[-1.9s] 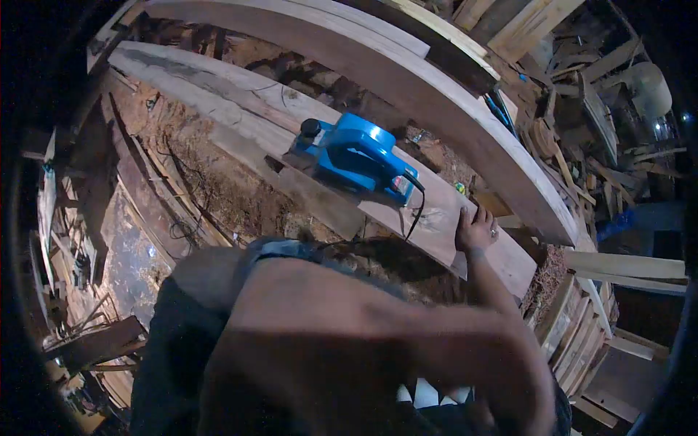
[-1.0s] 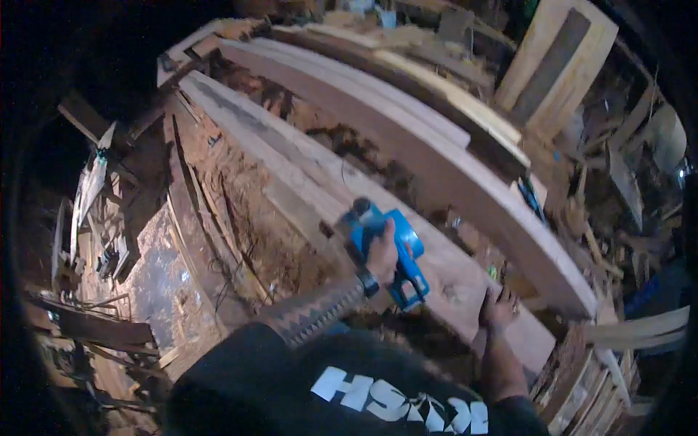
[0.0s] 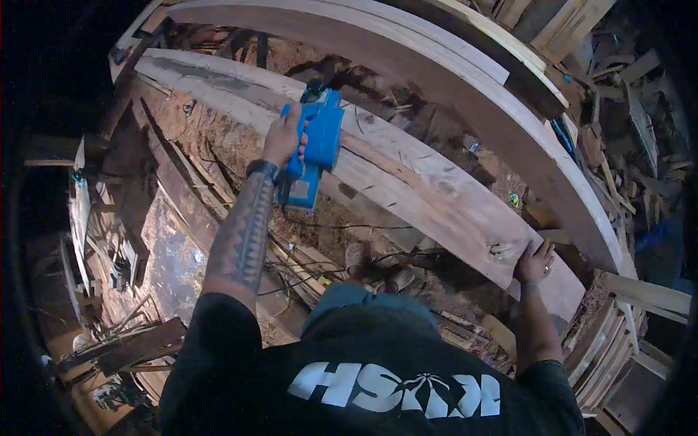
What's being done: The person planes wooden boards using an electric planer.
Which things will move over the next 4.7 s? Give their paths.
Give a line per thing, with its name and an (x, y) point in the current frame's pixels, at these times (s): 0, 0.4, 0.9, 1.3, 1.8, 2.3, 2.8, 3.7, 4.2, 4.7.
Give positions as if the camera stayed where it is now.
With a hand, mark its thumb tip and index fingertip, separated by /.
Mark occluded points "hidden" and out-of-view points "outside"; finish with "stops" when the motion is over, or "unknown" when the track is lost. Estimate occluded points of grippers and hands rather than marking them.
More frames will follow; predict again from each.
blue electric planer: (313, 142) (324, 142) (329, 155) (343, 179) (354, 185) (390, 189) (399, 187) (444, 202) (401, 185) (368, 184)
left hand: (295, 105)/(305, 129) (295, 109)/(307, 132) (293, 126)/(307, 148) (313, 149)/(323, 173) (325, 152)/(333, 176) (363, 158)/(366, 183) (370, 155)/(373, 182) (419, 158)/(416, 181) (365, 150)/(368, 171) (332, 155)/(336, 175)

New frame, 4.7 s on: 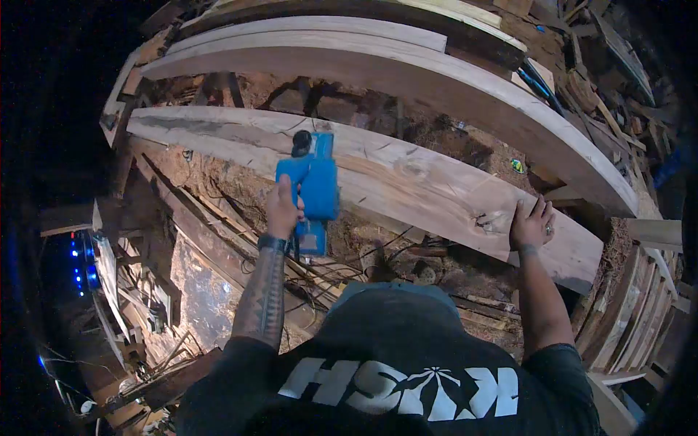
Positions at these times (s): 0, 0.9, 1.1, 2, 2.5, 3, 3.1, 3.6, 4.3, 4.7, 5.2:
blue electric planer: (312, 189) (296, 170) (306, 199) (333, 170) (344, 172) (356, 179) (357, 183) (371, 184) (349, 184) (339, 162) (278, 164)
left hand: (284, 171)/(298, 187) (272, 149)/(289, 165) (279, 182)/(298, 197) (307, 143)/(324, 162) (319, 144)/(334, 163) (331, 150)/(345, 170) (333, 157)/(348, 177) (353, 158)/(361, 178) (324, 159)/(331, 182) (317, 135)/(327, 156) (249, 148)/(266, 162)

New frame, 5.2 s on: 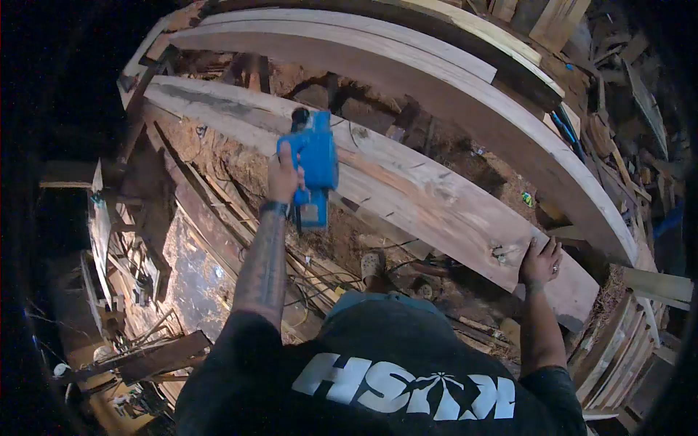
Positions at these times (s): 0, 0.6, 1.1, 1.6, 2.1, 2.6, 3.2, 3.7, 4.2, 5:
blue electric planer: (312, 163) (303, 157) (304, 176) (310, 185) (314, 170) (327, 160) (340, 173) (352, 184) (384, 189) (351, 206)
left hand: (286, 141)/(299, 159) (278, 131)/(291, 151) (278, 153)/(293, 171) (283, 159)/(298, 179) (291, 144)/(305, 165) (309, 133)/(320, 154) (323, 146)/(332, 170) (334, 162)/(342, 185) (372, 164)/(375, 188) (324, 176)/(336, 197)

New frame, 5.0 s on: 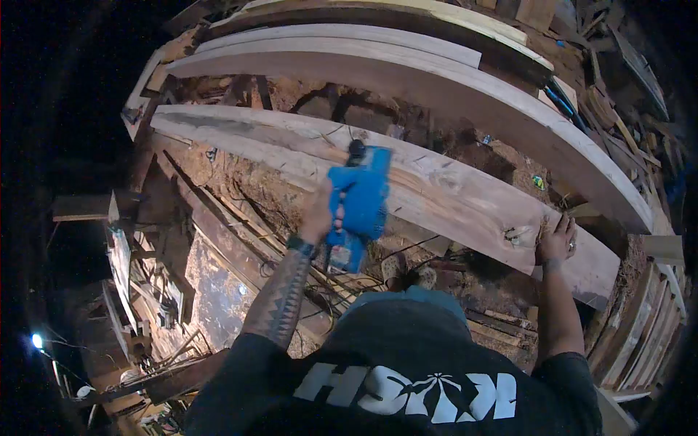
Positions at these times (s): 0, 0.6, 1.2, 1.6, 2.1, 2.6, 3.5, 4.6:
blue electric planer: (358, 204) (291, 168) (261, 162) (263, 146) (265, 140) (272, 154) (281, 168) (299, 156)
left hand: (328, 177)/(342, 197) (265, 147)/(281, 164) (241, 144)/(256, 159) (245, 128)/(258, 144) (246, 121)/(261, 136) (251, 133)/(265, 149) (262, 148)/(276, 166) (283, 134)/(295, 154)
right hand: (547, 221)/(567, 213) (505, 208)/(523, 192) (465, 199)/(488, 182) stops

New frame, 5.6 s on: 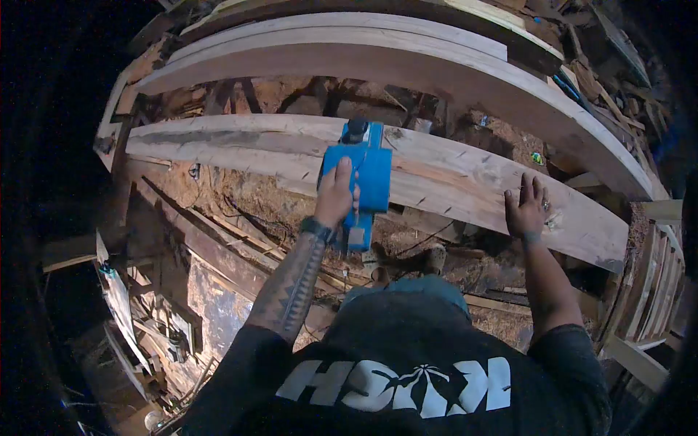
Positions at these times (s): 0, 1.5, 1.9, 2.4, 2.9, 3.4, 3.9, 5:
blue electric planer: (360, 181) (400, 195) (401, 199) (369, 171) (334, 163) (310, 159) (282, 156) (281, 155)
left hand: (344, 157)/(355, 177) (387, 175)/(394, 195) (385, 180)/(390, 201) (348, 142)/(356, 166) (308, 142)/(319, 163) (282, 137)/(297, 157) (253, 135)/(269, 153) (249, 134)/(267, 151)

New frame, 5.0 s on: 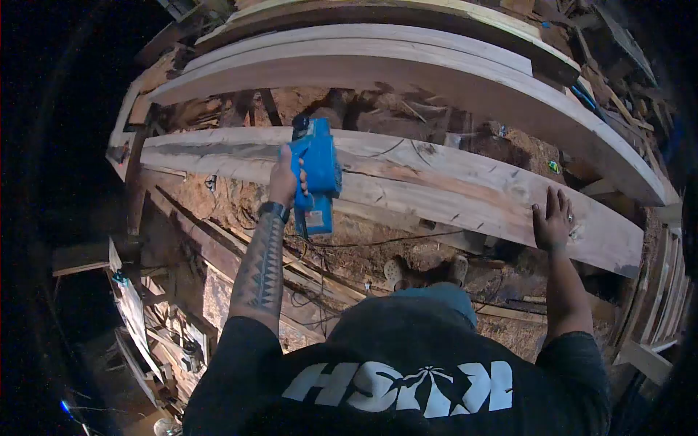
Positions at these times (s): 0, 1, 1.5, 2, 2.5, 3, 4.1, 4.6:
blue electric planer: (315, 171) (340, 168) (344, 176) (359, 182) (372, 173) (387, 180) (408, 187) (404, 195)
left hand: (281, 149)/(300, 167) (311, 139)/(326, 161) (315, 151)/(331, 171) (333, 157)/(347, 179) (347, 146)/(360, 168) (362, 154)/(375, 178) (390, 163)/(399, 187) (390, 174)/(396, 195)

